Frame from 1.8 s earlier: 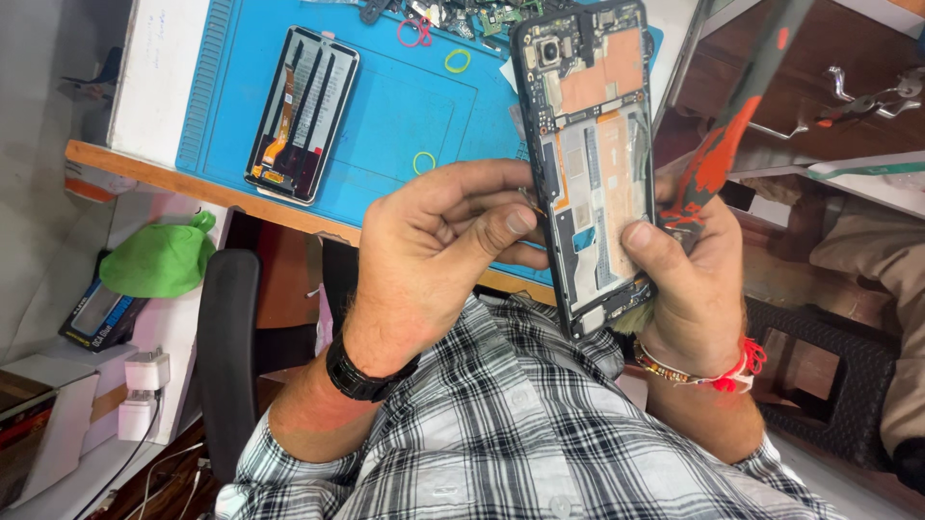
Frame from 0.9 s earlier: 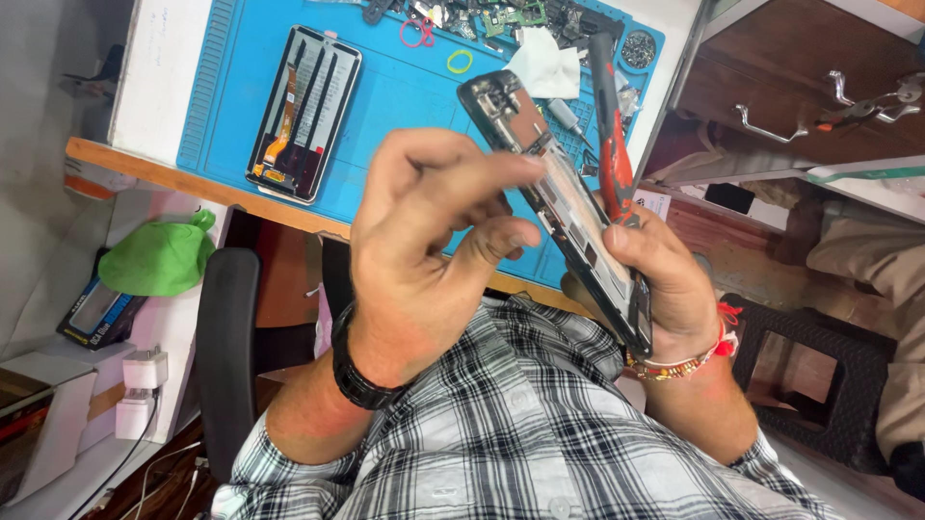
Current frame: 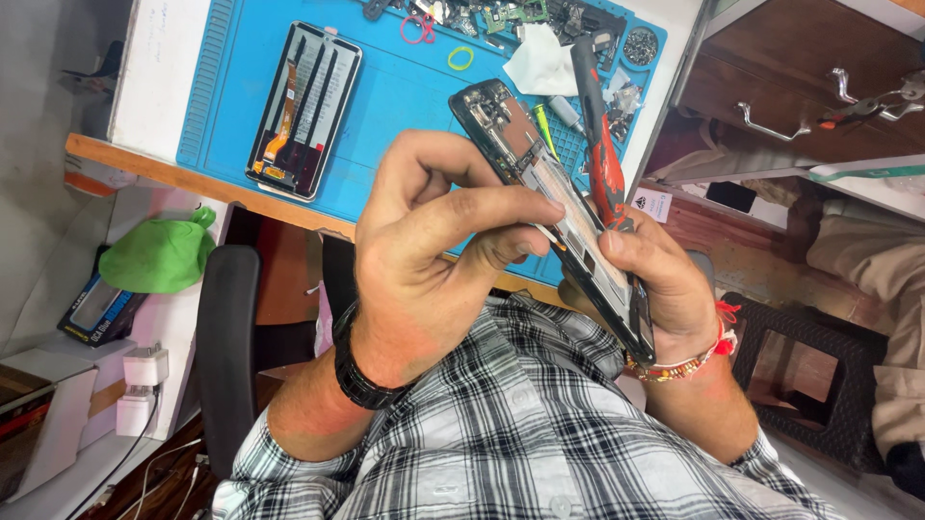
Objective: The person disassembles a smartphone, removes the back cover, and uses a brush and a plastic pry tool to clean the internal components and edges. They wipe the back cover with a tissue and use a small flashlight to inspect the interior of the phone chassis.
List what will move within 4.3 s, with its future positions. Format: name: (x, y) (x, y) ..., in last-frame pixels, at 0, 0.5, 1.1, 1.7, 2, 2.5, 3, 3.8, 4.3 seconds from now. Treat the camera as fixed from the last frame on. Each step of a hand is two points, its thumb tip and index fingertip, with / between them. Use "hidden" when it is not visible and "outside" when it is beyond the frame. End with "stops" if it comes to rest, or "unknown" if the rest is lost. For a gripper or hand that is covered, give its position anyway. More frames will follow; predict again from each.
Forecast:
opened smartphone chassis: (559, 211) (556, 213) (553, 217) (554, 220) (554, 221) (550, 219) (551, 216) (570, 190) (575, 185)
brush with red and black handle: (607, 176) (607, 177) (593, 185) (592, 185) (593, 186) (597, 183) (612, 178) (711, 188) (711, 189)
left hand: (549, 242)/(540, 211) (550, 249)/(537, 205) (550, 238)/(530, 195) (542, 232)/(534, 188) (533, 226)/(534, 185) (525, 230)/(522, 199) (533, 238)/(530, 195) (499, 234)/(480, 150) (502, 239)/(493, 165)
right hand: (617, 234)/(572, 224) (616, 234)/(571, 226) (612, 234)/(571, 235) (610, 237)/(568, 233) (610, 238)/(568, 234) (610, 238)/(562, 229) (610, 241)/(562, 205) (614, 256)/(627, 225) (616, 253)/(629, 224)

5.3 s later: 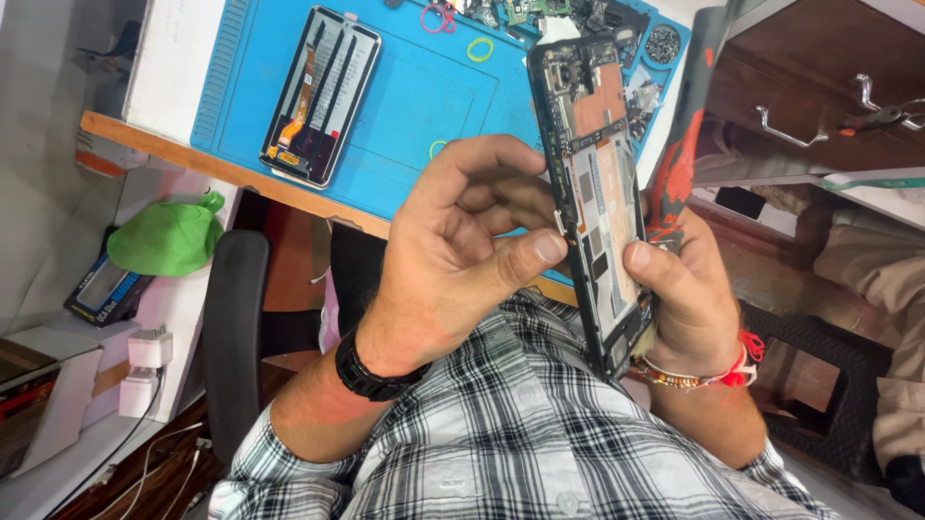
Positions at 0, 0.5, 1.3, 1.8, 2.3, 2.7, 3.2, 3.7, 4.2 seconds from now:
opened smartphone chassis: (594, 199) (596, 199) (604, 188) (601, 189) (598, 188) (598, 186) stops
brush with red and black handle: (675, 176) (680, 176) (718, 176) (723, 177) (729, 180) stops
left hand: (554, 250)/(531, 172) (555, 242)/(531, 171) (545, 233)/(553, 199) (532, 231)/(546, 197) (533, 233)/(539, 197) (533, 235)/(542, 191) (532, 236)/(534, 190) (526, 226)/(533, 190) (523, 223)/(527, 186)
right hand: (635, 246)/(606, 191) (637, 247)/(614, 193) (642, 248)/(638, 221) (641, 252)/(634, 213) (641, 251)/(640, 224) (641, 253)/(647, 215) (639, 254)/(646, 216) (632, 248)/(644, 211) (633, 250)/(643, 221)

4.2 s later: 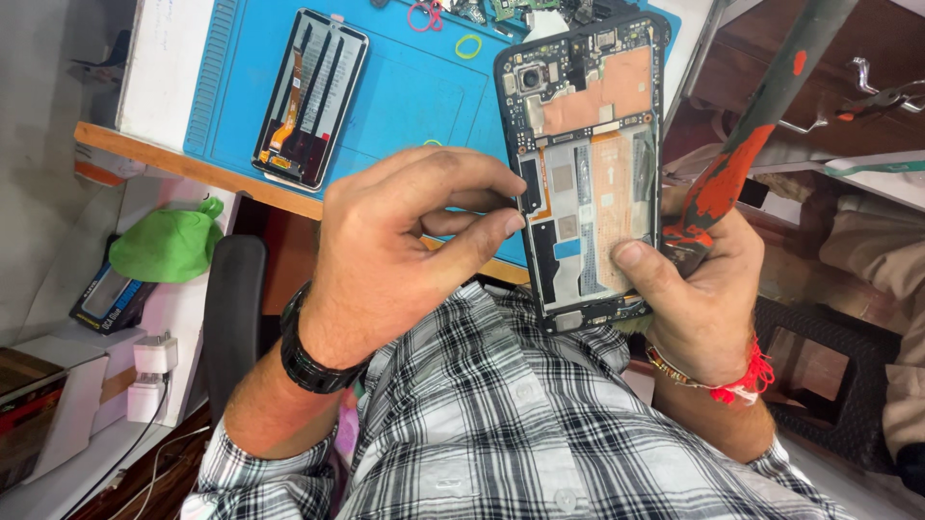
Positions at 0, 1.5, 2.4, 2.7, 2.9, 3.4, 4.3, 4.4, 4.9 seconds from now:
opened smartphone chassis: (585, 173) (585, 174) (576, 178) (573, 177) (573, 174) (572, 172) (566, 177) (566, 177) (577, 163)
brush with red and black handle: (724, 176) (725, 170) (719, 170) (714, 170) (717, 169) (706, 193) (700, 224) (700, 225) hidden
left hand: (509, 220)/(510, 183) (510, 215)/(504, 189) (497, 232)/(512, 194) (495, 236)/(520, 190) (496, 206)/(497, 161) (494, 197)/(491, 168) (492, 188)/(484, 167) (490, 189)/(482, 162) (494, 184)/(486, 120)
right hand: (624, 245)/(635, 214) (626, 244)/(634, 205) (618, 244)/(628, 205) (619, 239)/(630, 202) (618, 242)/(625, 201) (603, 243)/(630, 210) (590, 253)/(627, 232) (589, 253)/(629, 232) (594, 238)/(628, 209)

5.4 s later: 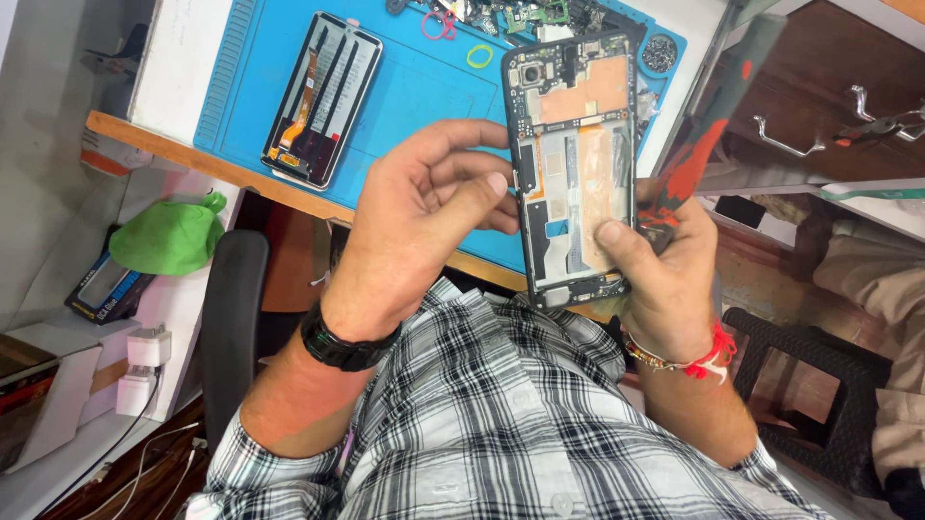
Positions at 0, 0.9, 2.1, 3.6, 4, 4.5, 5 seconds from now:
opened smartphone chassis: (574, 169) (560, 177) (499, 141) (463, 111) (519, 175) (552, 258) (517, 133)
brush with red and black handle: hidden hidden (787, 167) (619, 314) (850, 278) outside (711, 267)
left hand: (497, 183)/(510, 140) (506, 186)/(511, 162) (487, 118)/(472, 66) (439, 37)/(470, 34) (533, 260)/(499, 91) (536, 309)/(567, 197) (517, 214)/(446, 37)
right hand: (608, 227)/(619, 197) (598, 219)/(589, 188) (732, 191)/(684, 164) (544, 282)/(535, 262) (669, 231)/(679, 203) (698, 116)/(708, 92) (599, 193)/(615, 159)

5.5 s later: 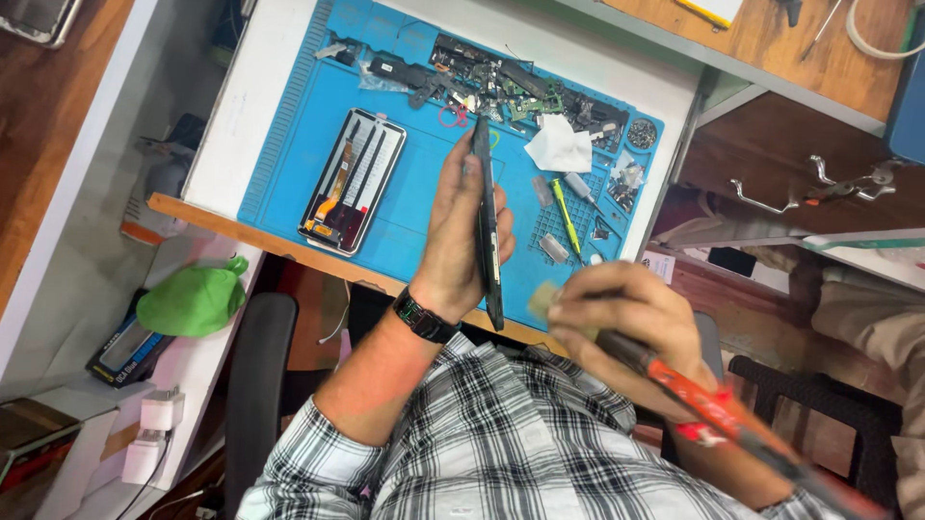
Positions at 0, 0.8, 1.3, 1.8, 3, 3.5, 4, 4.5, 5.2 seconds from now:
opened smartphone chassis: (487, 220) (489, 247) (509, 285) (512, 297) (520, 218) (533, 242) (533, 262) (529, 267) (526, 276)
brush with red and black handle: (679, 386) (678, 390) (811, 225) (778, 341) (774, 12) hidden hidden hidden hidden
left hand: (467, 163)/(478, 131) (493, 185)/(507, 145) (522, 302)/(555, 209) (526, 334)/(570, 239) (484, 177)/(500, 164) (510, 191)/(527, 182) (525, 204)/(537, 193) (529, 214)/(537, 198) (535, 228)/(540, 211)
right hand: (560, 337)/(557, 316) (541, 389)/(528, 380) (634, 168)/(645, 147) (650, 306)/(653, 291) (735, 6)/outside (597, 196)/(583, 163) (603, 204)/(596, 161) (598, 211)/(600, 191) (594, 218)/(595, 209)

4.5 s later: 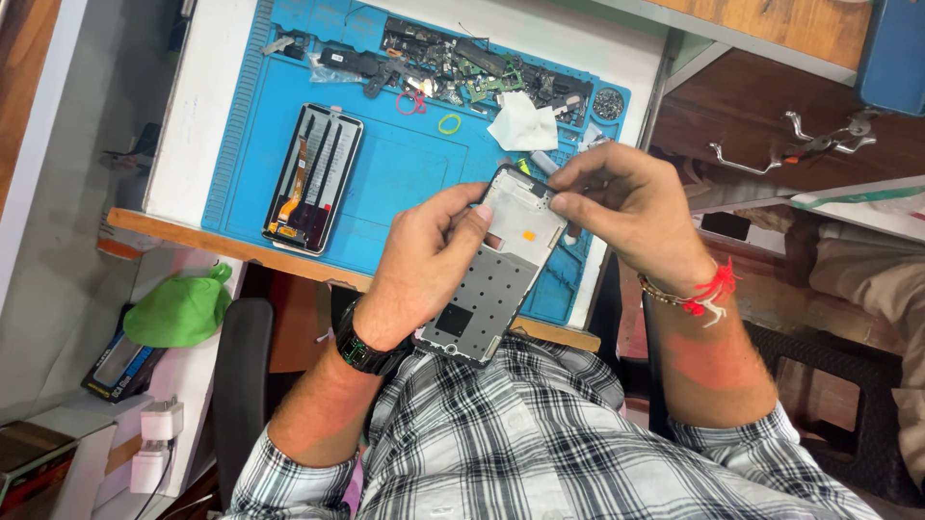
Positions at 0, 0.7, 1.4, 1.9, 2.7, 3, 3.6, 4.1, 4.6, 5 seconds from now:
opened smartphone chassis: (493, 264) (492, 273) (473, 251) (480, 255) (492, 209) (505, 209) (479, 218) (483, 219) (537, 227) (540, 226)
left hand: (486, 210)/(497, 192) (495, 224)/(501, 205) (455, 201)/(467, 191) (481, 202)/(497, 180) (469, 199)/(446, 116) (481, 197)/(464, 113) (416, 189)/(453, 113) (478, 255)/(466, 151) (479, 238)/(479, 198) (477, 234)/(483, 225)
right hand: (559, 200)/(559, 179) (557, 207)/(558, 198) (603, 311)/(571, 305) (548, 201)/(534, 171) (517, 296)/(531, 220) (527, 294)/(542, 215) (533, 311)/(503, 268) (503, 338)/(494, 287) (559, 238)/(589, 161) (559, 241)/(599, 163)

